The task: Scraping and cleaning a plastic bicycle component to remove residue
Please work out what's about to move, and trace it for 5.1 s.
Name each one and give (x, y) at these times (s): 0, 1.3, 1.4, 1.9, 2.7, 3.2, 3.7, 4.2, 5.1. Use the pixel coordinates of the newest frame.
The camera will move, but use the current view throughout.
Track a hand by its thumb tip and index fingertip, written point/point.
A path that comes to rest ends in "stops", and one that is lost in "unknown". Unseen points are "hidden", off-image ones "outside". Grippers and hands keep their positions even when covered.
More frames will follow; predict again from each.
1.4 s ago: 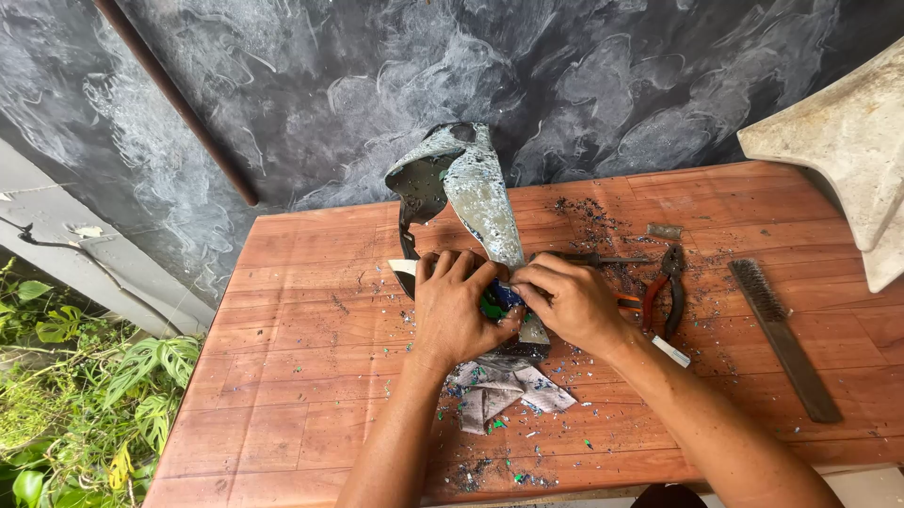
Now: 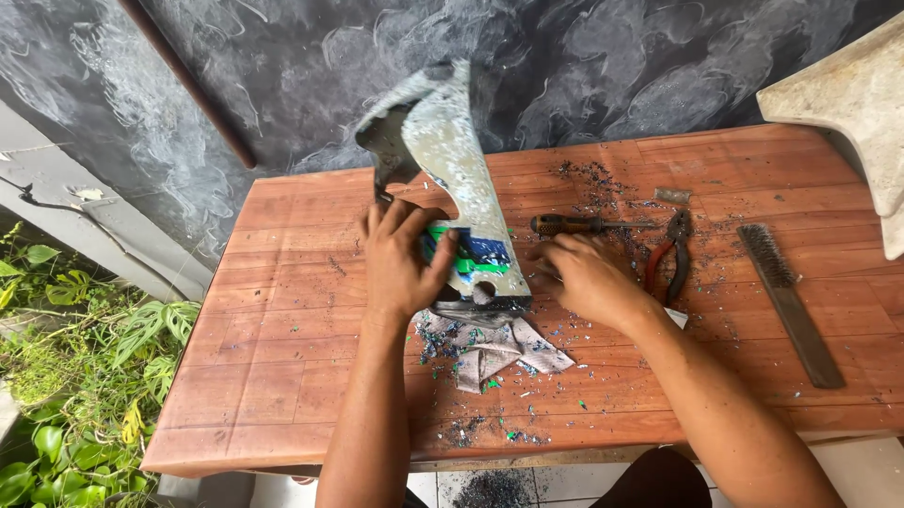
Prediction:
gray plastic fairing with green and blue decal: (452, 190) (458, 179) (457, 178) (471, 191) (481, 193) (475, 189) stops
pale cloth rag: (497, 347) (486, 212) (491, 217) (541, 221) (605, 230) (619, 230) stops
orange utility knife: hidden (603, 300) (603, 300) (603, 300) (603, 300) (603, 273) (603, 242) (591, 259) (595, 257)
left hand: (455, 236)/(445, 221) (453, 242)/(457, 208) (451, 240)/(454, 205) (474, 251)/(469, 218) (504, 274)/(483, 228) (508, 280)/(483, 229) (502, 272)/(488, 227) (505, 275)/(498, 225) (502, 276)/(499, 240)
right hand: (534, 277)/(533, 257) (466, 298)/(450, 266) (478, 296)/(461, 267) (553, 241)/(540, 212) (613, 261)/(600, 236) (582, 283)/(560, 257) (559, 229)/(544, 219) (520, 232)/(517, 226) (522, 242)/(515, 239)

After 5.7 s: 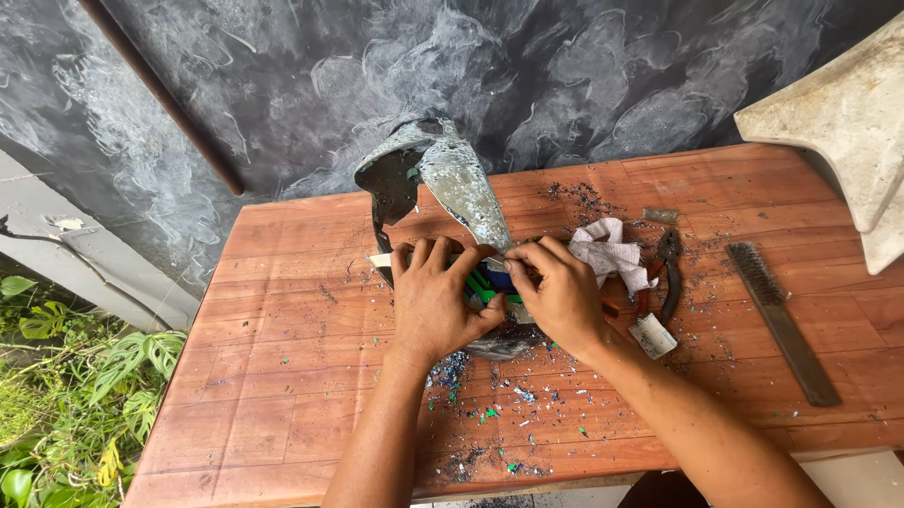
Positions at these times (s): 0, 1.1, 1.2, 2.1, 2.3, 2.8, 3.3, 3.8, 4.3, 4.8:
left hand: (495, 300)/(488, 254) (495, 300)/(487, 256) (495, 300)/(487, 255) (495, 300)/(486, 266) (496, 299)/(487, 255) (494, 300)/(486, 260) (494, 299)/(484, 260) (493, 300)/(481, 259) (495, 298)/(486, 255) (508, 308)/(464, 253)

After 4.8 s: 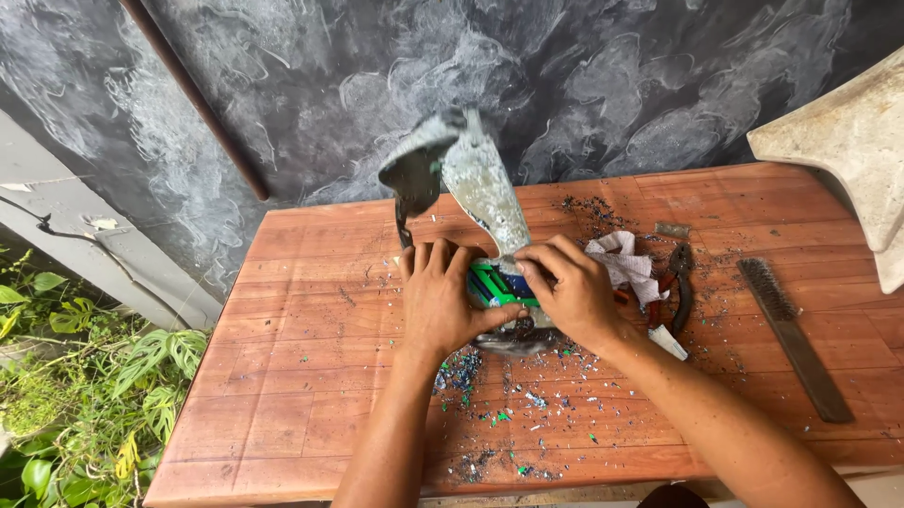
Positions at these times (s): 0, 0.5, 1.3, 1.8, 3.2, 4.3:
left hand: (522, 313)/(481, 259) (528, 329)/(489, 253) (527, 329)/(504, 260) (527, 329)/(502, 261) stops

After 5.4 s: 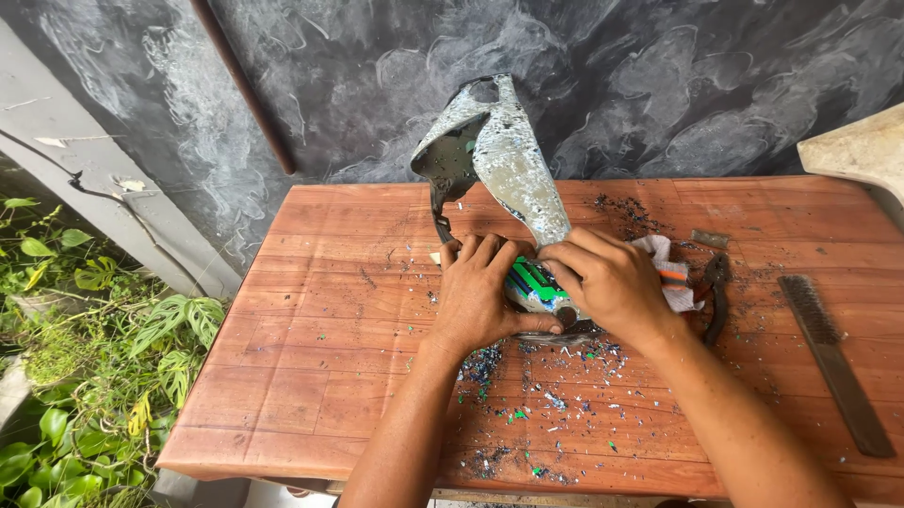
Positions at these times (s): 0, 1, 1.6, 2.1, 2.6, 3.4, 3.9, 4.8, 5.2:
orange utility knife: (644, 272) (641, 291) (643, 264) (637, 291) (643, 267) (636, 285) (639, 264) (635, 276) (636, 257)
left hand: (561, 328)/(529, 257) (547, 326)/(529, 255) (547, 326)/(531, 258) (539, 323)/(527, 251) stops

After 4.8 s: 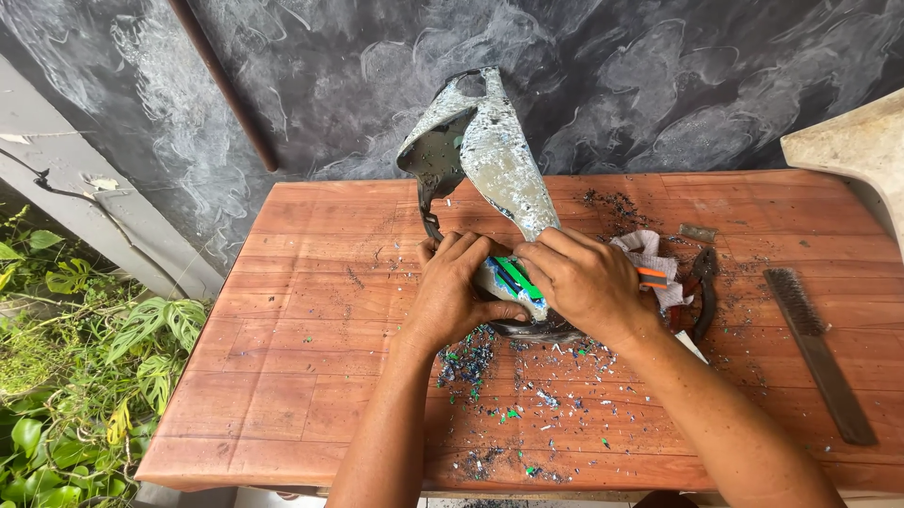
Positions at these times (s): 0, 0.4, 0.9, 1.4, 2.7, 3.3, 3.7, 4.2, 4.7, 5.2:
orange utility knife: (626, 272) (626, 254) (622, 293) (624, 270) (615, 286) (620, 261) (611, 278) (612, 243) (609, 263) (606, 255)
left hand: (527, 316)/(506, 259) (527, 318)/(508, 259) (526, 319)/(502, 250) (528, 321)/(505, 258) (517, 318)/(496, 255) (520, 319)/(497, 255) (517, 320)/(490, 254) (520, 318)/(494, 261) (514, 316)/(489, 252) (513, 315)/(487, 256)
right hand: (528, 256)/(521, 252) (528, 254)/(523, 257) (526, 260)/(520, 251) (526, 257)/(518, 255) (521, 265)/(509, 255) (518, 254)/(509, 254) (514, 261)/(504, 256) (510, 257)/(504, 261) (511, 255)/(503, 249) (504, 256)/(498, 256)

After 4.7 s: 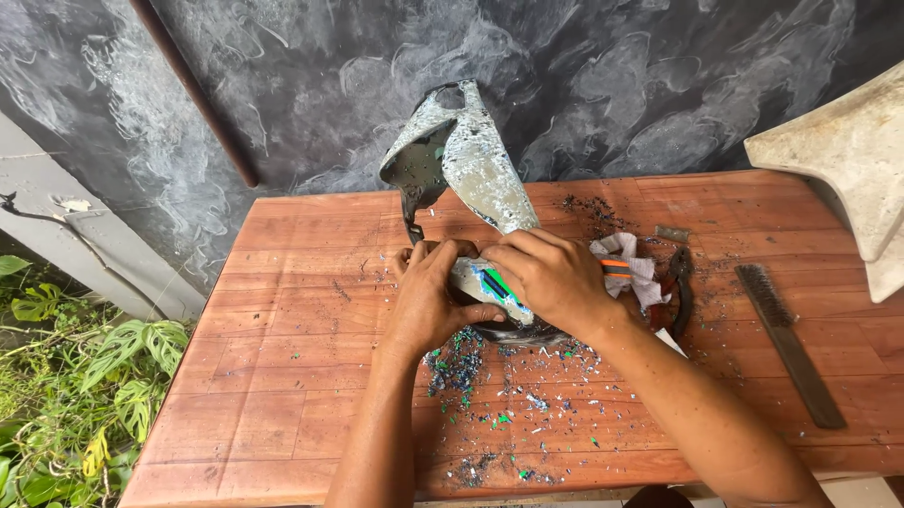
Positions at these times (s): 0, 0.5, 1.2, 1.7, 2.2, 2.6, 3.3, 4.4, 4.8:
orange utility knife: (590, 265) (587, 258) (584, 250) (579, 237) (620, 260) (631, 264) (665, 280) (659, 285) (657, 283)
left hand: (502, 320)/(475, 259) (501, 320)/(473, 263) (500, 319)/(468, 262) (499, 317)/(468, 276) (513, 317)/(495, 249) (531, 315)/(549, 283) (565, 347)/(555, 254) (548, 352)/(552, 268) (549, 352)/(553, 252)
right hand: (496, 261)/(488, 256) (490, 262)/(484, 263) (488, 256)/(480, 254) (491, 267)/(489, 275) (563, 238)/(552, 229) (574, 239)/(562, 234) (585, 263)/(575, 257) (574, 269)/(563, 268) (574, 265)/(563, 257)

